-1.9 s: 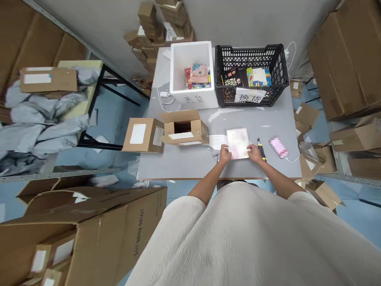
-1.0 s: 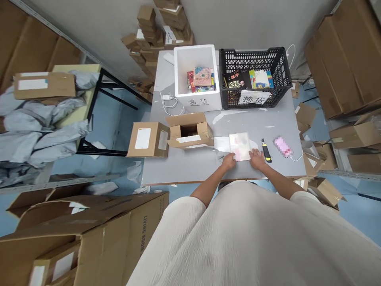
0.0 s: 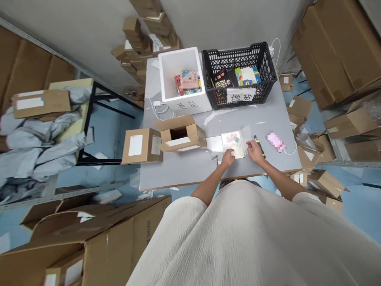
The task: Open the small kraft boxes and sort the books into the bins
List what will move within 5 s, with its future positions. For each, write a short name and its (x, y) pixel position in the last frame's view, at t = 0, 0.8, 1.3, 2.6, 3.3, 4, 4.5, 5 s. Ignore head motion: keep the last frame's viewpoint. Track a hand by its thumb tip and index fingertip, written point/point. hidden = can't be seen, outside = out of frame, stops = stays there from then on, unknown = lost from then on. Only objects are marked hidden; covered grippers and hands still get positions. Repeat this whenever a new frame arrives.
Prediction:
cream and pink illustrated book: (233, 145) (233, 146) (238, 139) (236, 147) stops
translucent white wrapping sheet: (244, 140) (246, 139) (238, 138) (248, 140) (249, 139) (248, 140) (223, 146) (229, 142)
left hand: (232, 158)/(234, 151) (231, 164)/(231, 155) (232, 150)/(234, 147) (230, 157)/(231, 152) (234, 162)/(234, 154) (227, 160)/(230, 153) (226, 162)/(228, 155) unknown
right hand: (249, 148)/(245, 143) (240, 149)/(242, 150) (244, 143)/(249, 143) (244, 150)/(246, 146) (246, 148)/(246, 149) (235, 153)/(233, 152) (243, 151)/(247, 149) (247, 148)/(245, 146)

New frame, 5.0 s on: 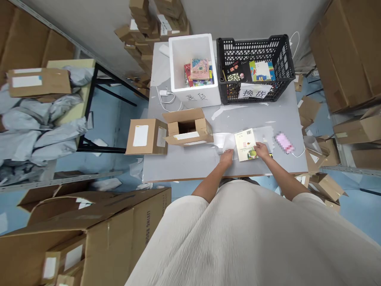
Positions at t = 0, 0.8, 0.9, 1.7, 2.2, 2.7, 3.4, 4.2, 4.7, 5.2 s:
cream and pink illustrated book: (246, 145) (264, 142) (263, 142) (260, 142) (252, 143) stops
translucent white wrapping sheet: (236, 139) (247, 133) (252, 133) (241, 140) (234, 137) (229, 136) (186, 116) (191, 124) (193, 127) (187, 125)
right hand: (255, 147)/(252, 144) (270, 144)/(268, 141) (268, 145)/(266, 142) (266, 145)/(265, 142) (257, 141)/(258, 135) (228, 136)/(225, 129) (190, 120)/(187, 115) (193, 134)/(194, 131) (196, 135)/(195, 132) (211, 128)/(209, 122)

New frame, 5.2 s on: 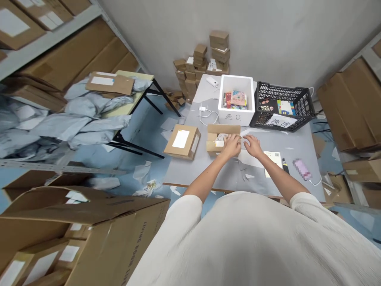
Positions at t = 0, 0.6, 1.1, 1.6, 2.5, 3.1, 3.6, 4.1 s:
cream and pink illustrated book: (273, 163) (273, 163) (270, 163) (272, 163) (264, 160) (264, 160) (264, 162) (268, 159)
left hand: (237, 144)/(242, 139) (263, 161)/(267, 158) (265, 170)/(264, 164) (266, 163)/(267, 163) (259, 171)/(262, 167) (260, 177)/(260, 169) (259, 178)/(259, 171) (266, 172)/(266, 167)
right hand: (245, 142)/(242, 138) (277, 165)/(275, 161) (276, 170)/(274, 165) (277, 169)/(275, 164) (274, 170)/(272, 167) (272, 166)/(271, 164) (269, 166)/(269, 167) (275, 166)/(273, 166)

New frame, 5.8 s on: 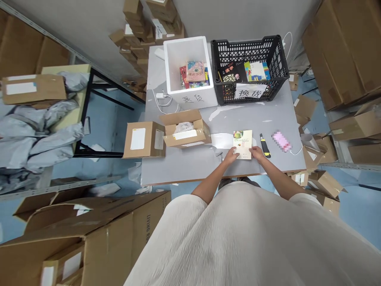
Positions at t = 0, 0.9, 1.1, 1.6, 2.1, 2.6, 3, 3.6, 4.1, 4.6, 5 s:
cream and pink illustrated book: (242, 145) (239, 144) (239, 143) (239, 143) (242, 144) (243, 141) (236, 128) (211, 105) (194, 74) stops
opened kraft box with split label: (186, 131) (186, 131) (186, 131) (186, 131) (186, 131) (186, 131) (186, 131) (186, 131) (186, 131) (191, 133) (195, 134)
left hand: (241, 154)/(237, 148) (233, 145)/(232, 143) (232, 151)/(232, 148) (234, 154)/(234, 150) (238, 156)/(235, 151) (240, 154)/(235, 151) (233, 144)/(228, 141) (199, 123)/(196, 120) (183, 107)/(181, 97) (169, 115)/(169, 108) (170, 130)/(169, 127)
right hand: (249, 149)/(249, 148) (248, 153)/(246, 151) (247, 154)/(246, 150) (247, 155)/(246, 151) (248, 154)/(247, 151) (252, 154)/(250, 151) (249, 140)/(247, 138) (217, 117)/(217, 116) (196, 105)/(200, 99) (198, 111)/(201, 109) (200, 122)/(204, 122)

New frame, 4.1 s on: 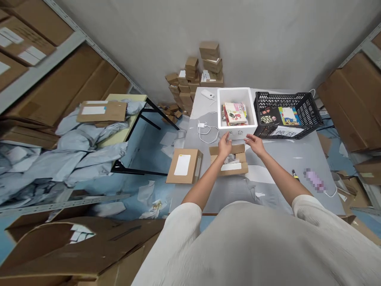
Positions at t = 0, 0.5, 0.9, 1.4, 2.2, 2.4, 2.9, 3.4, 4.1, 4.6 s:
opened kraft box with split label: (230, 161) (231, 162) (231, 163) (236, 156) (296, 157) (312, 163) (340, 173) (326, 160) (326, 160) hidden
left hand: (231, 140)/(229, 131) (221, 146)/(221, 140) (216, 159)/(214, 156) (226, 158)/(219, 148) (298, 162)/(298, 146) (318, 168)/(320, 152) (338, 175)/(344, 159) (306, 175)/(310, 163) (284, 180)/(284, 171) (244, 182)/(246, 172)
right hand: (244, 139)/(245, 134) (244, 144)/(244, 142) (245, 154)/(245, 154) (251, 161)/(253, 151) (328, 173)/(334, 163) (351, 183)/(359, 174) (364, 197)/(370, 189) (313, 191)/(308, 184) (299, 186)/(295, 181) (263, 180)/(259, 176)

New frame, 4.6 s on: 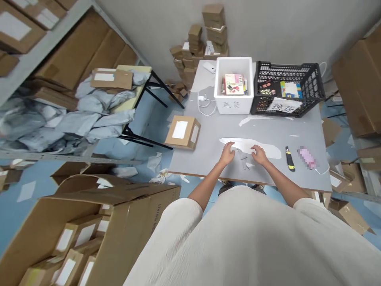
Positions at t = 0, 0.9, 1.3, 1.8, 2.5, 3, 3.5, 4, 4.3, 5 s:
sealed kraft box with white labels: (183, 132) (186, 132) (188, 134) (206, 131) (258, 141) (258, 144) (256, 145) (257, 142) (257, 146) (258, 148)
left hand: (233, 151)/(236, 143) (178, 145)/(175, 137) (182, 147)/(178, 141) (200, 145)/(197, 139) (251, 154)/(250, 147) (252, 158)/(252, 152) (254, 161)/(256, 159) (250, 154)/(252, 150) (247, 150)/(250, 144) (250, 149)/(242, 135)
right hand: (253, 153)/(250, 149) (192, 147)/(190, 144) (192, 145)/(193, 138) (210, 141)/(212, 138) (265, 154)/(265, 151) (267, 156)/(265, 150) (262, 143)/(260, 136) (269, 141)/(271, 137) (271, 150)/(274, 146) (271, 151)/(275, 141)

